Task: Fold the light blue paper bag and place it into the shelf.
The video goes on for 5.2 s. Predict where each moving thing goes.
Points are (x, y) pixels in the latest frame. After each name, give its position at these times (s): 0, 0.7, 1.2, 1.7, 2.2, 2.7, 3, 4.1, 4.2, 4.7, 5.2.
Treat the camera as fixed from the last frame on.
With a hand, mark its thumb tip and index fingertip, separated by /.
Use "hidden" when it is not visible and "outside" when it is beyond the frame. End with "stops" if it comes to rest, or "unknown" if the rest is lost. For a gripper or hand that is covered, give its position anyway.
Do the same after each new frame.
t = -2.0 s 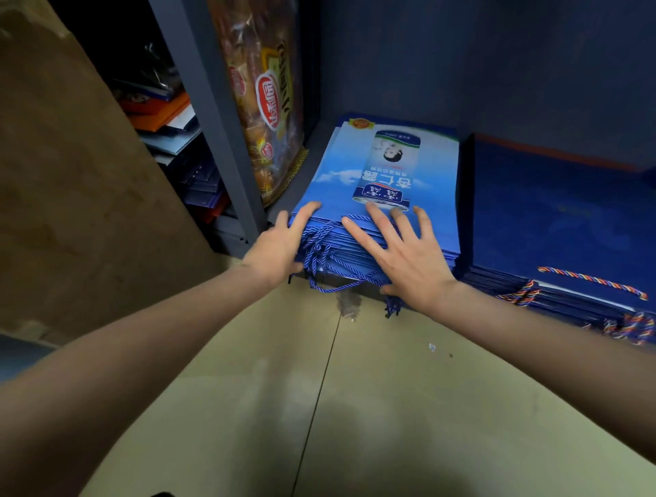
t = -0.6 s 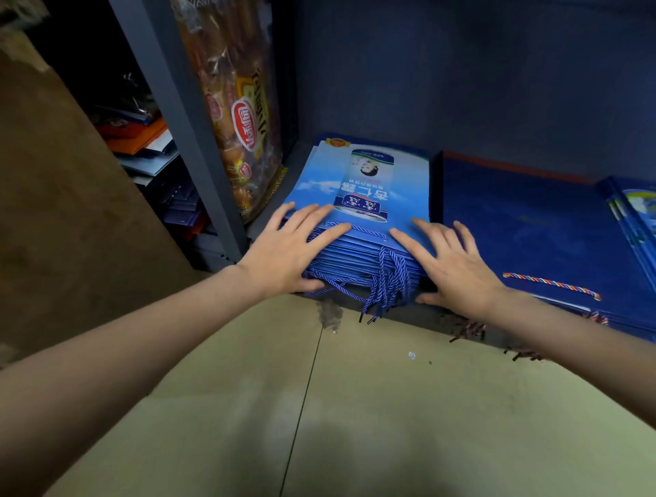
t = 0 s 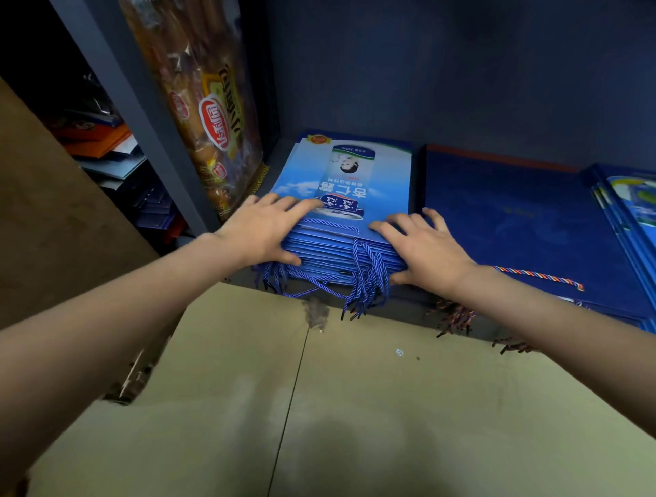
left hand: (307, 259)/(321, 194) (314, 257)/(307, 210) (310, 265)/(320, 211) (293, 263)/(304, 201) (287, 263)/(293, 199) (288, 271)/(288, 197) (288, 270)/(289, 198) (278, 292)/(292, 218) (280, 298)/(290, 223) (278, 286)/(290, 218) (291, 269)/(261, 202)
right hand: (384, 276)/(370, 218) (350, 257)/(351, 227) (334, 271)/(335, 214) (337, 261)/(344, 215) (340, 259)/(343, 216) (348, 280)/(352, 210) (347, 280)/(350, 212) (349, 300)/(328, 220) (347, 302)/(327, 223) (357, 294)/(338, 223) (343, 278)/(323, 211)

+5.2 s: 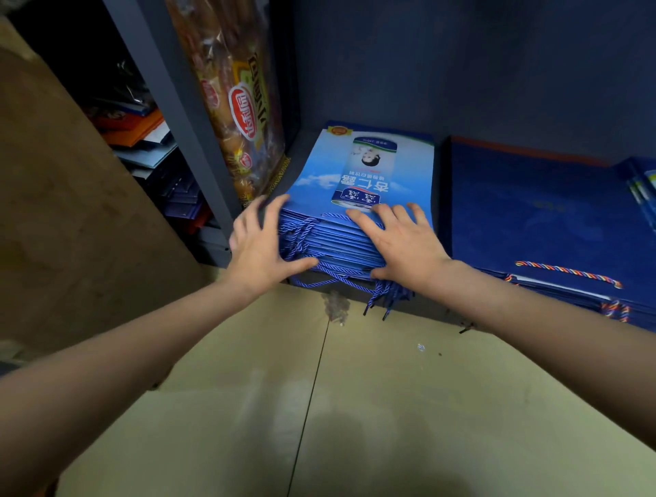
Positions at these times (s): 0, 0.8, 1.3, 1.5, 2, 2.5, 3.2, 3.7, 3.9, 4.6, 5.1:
stack of light blue paper bags: (362, 202) (360, 203) (358, 206) (361, 206) (360, 206) (360, 207) (360, 206) (360, 204) (359, 205) (364, 199) (371, 186)
left hand: (315, 260)/(286, 193) (253, 309)/(260, 303) (287, 273)/(310, 230) (280, 293)/(306, 246) (306, 288)/(297, 289) (309, 227)/(283, 209) (314, 250)/(279, 235) (279, 264)/(266, 244) (316, 255)/(318, 221) (311, 218)/(315, 167) (314, 181)/(313, 125)
right hand: (367, 271)/(348, 202) (365, 269)/(353, 203) (363, 268)/(352, 202) (365, 267)/(355, 203) (365, 267)/(357, 203) (365, 268)/(357, 209) (369, 267)/(358, 206) (374, 278)/(373, 271) (367, 264)/(370, 270) (400, 249)/(401, 249) (353, 267)/(335, 225)

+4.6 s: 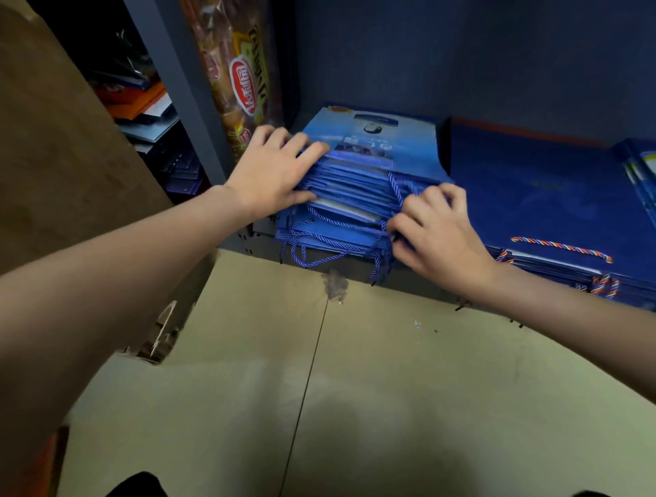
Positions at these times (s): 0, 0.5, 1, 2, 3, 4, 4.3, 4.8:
stack of light blue paper bags: (364, 174) (371, 161) (370, 150) (360, 164) (363, 179) stops
left hand: (311, 195)/(315, 143) (315, 156)/(314, 99) (318, 146)/(316, 81) (309, 204)/(309, 114) (294, 230)/(311, 176) (318, 230)/(265, 219) (281, 234)/(266, 219) (296, 229)/(262, 196)
right hand: (399, 223)/(400, 223) (353, 241)/(335, 200) (380, 238)/(377, 235) (403, 195)/(380, 115) (389, 261)/(395, 182) (372, 245)/(370, 178) (380, 256)/(368, 181) (360, 244)/(341, 166)

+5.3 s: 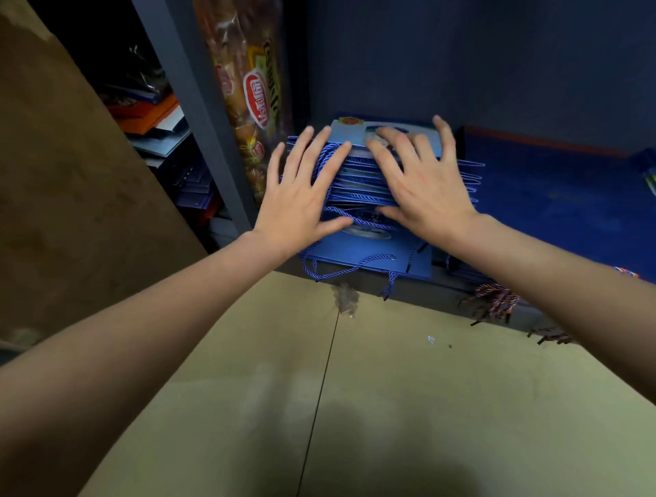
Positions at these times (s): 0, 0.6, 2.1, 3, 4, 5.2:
left hand: (348, 214)/(339, 142) (316, 218)/(334, 149) (307, 239)/(331, 182) (299, 244)/(297, 187) (368, 291)/(402, 254) (350, 303)/(388, 256)
right hand: (385, 208)/(381, 136) (381, 210)/(378, 141) (408, 260)/(384, 189) (411, 286)/(427, 208) (466, 305)/(430, 268) (461, 331)/(428, 286)

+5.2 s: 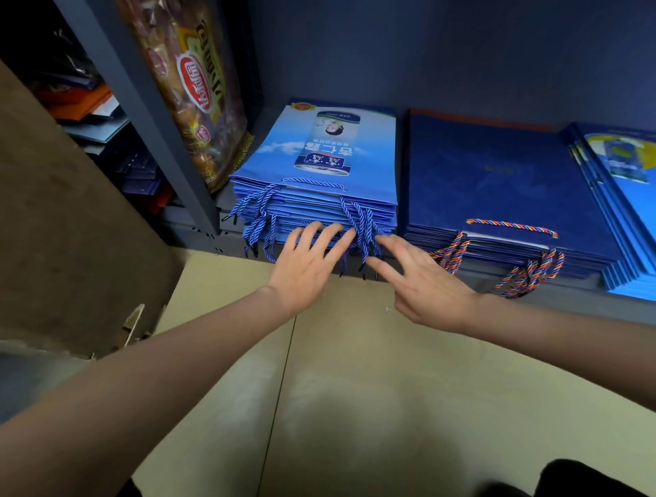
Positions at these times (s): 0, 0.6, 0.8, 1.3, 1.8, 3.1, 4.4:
left hand: (307, 280)/(338, 232) (313, 279)/(344, 246) (327, 284)/(349, 256) (263, 269)/(289, 235) (234, 267)/(264, 243) (306, 246)/(307, 206) (307, 256)/(302, 213)
right hand: (409, 298)/(376, 257) (391, 308)/(374, 288) (389, 298)/(369, 268) (352, 276)/(332, 264) (326, 245)/(315, 235) (339, 188)/(299, 122) (337, 213)/(302, 133)

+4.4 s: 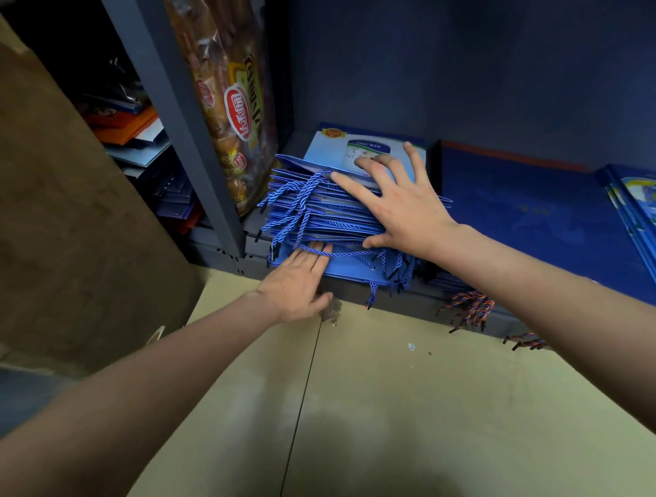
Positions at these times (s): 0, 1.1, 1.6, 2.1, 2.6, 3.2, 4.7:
left hand: (334, 288)/(330, 242) (325, 269)/(307, 243) (295, 304)/(286, 256) (292, 283)/(302, 256) (303, 253)/(261, 202) (314, 261)/(328, 190) (295, 240)/(271, 207)
right hand: (367, 246)/(340, 166) (367, 247)/(337, 169) (368, 252)/(338, 176) (374, 270)/(354, 200) (344, 271)/(337, 207) (369, 271)/(383, 204) (338, 227)/(334, 166)

